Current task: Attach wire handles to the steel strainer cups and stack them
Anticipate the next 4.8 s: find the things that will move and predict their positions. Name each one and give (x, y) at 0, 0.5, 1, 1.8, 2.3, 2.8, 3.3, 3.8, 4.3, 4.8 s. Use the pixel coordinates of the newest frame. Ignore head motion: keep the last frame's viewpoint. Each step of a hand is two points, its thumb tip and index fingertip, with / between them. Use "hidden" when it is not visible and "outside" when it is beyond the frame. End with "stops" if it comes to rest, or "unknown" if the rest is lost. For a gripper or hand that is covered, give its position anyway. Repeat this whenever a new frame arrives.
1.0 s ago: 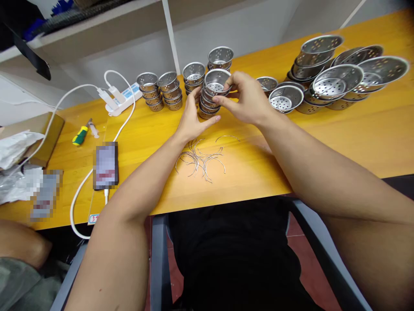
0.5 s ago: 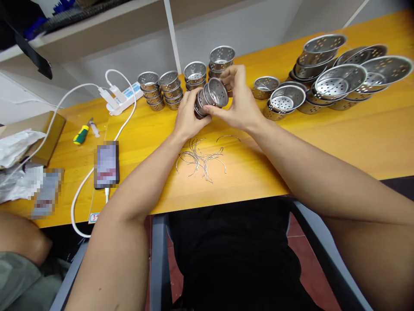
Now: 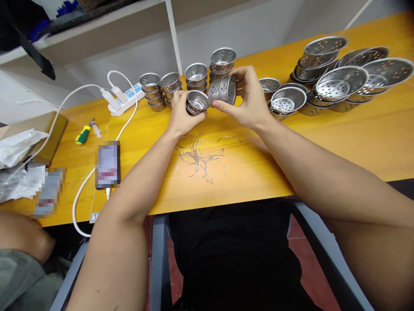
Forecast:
short stack of steel strainer cups: (197, 103) (161, 113) (145, 115) stops
steel strainer cup: (217, 92) (220, 91) (213, 104) (192, 100) (191, 100) (192, 102) (194, 102) (196, 102) stops
steel strainer cup: (228, 90) (231, 89) (222, 100) (224, 108) stops
thin curved wire handle: hidden hidden hidden hidden hidden hidden (201, 141) (219, 97) (221, 94) (223, 94)
left hand: (206, 112)/(198, 91) (174, 116)/(163, 96) (218, 120)/(213, 83) (209, 110)/(193, 85) (201, 102)/(195, 91) (204, 104)/(196, 93) (204, 111)/(193, 94) (205, 116)/(194, 91) (207, 117)/(196, 91) (213, 116)/(201, 86)
right hand: (209, 106)/(215, 70) (211, 104)/(221, 73) (208, 106)/(211, 89) (212, 119)/(216, 92) (203, 155)/(187, 143) (201, 147)/(199, 151) (203, 139)/(205, 141) (212, 95)/(215, 93) (212, 93)/(221, 96) (218, 88)/(225, 94)

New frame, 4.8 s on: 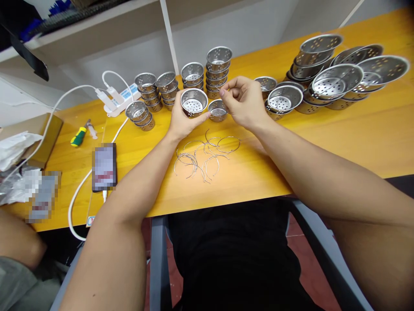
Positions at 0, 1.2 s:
thin curved wire handle: (219, 93) (208, 107)
left hand: (210, 116)/(197, 86) (212, 121)/(207, 100)
right hand: (213, 88)/(221, 94) (206, 111)/(208, 109)

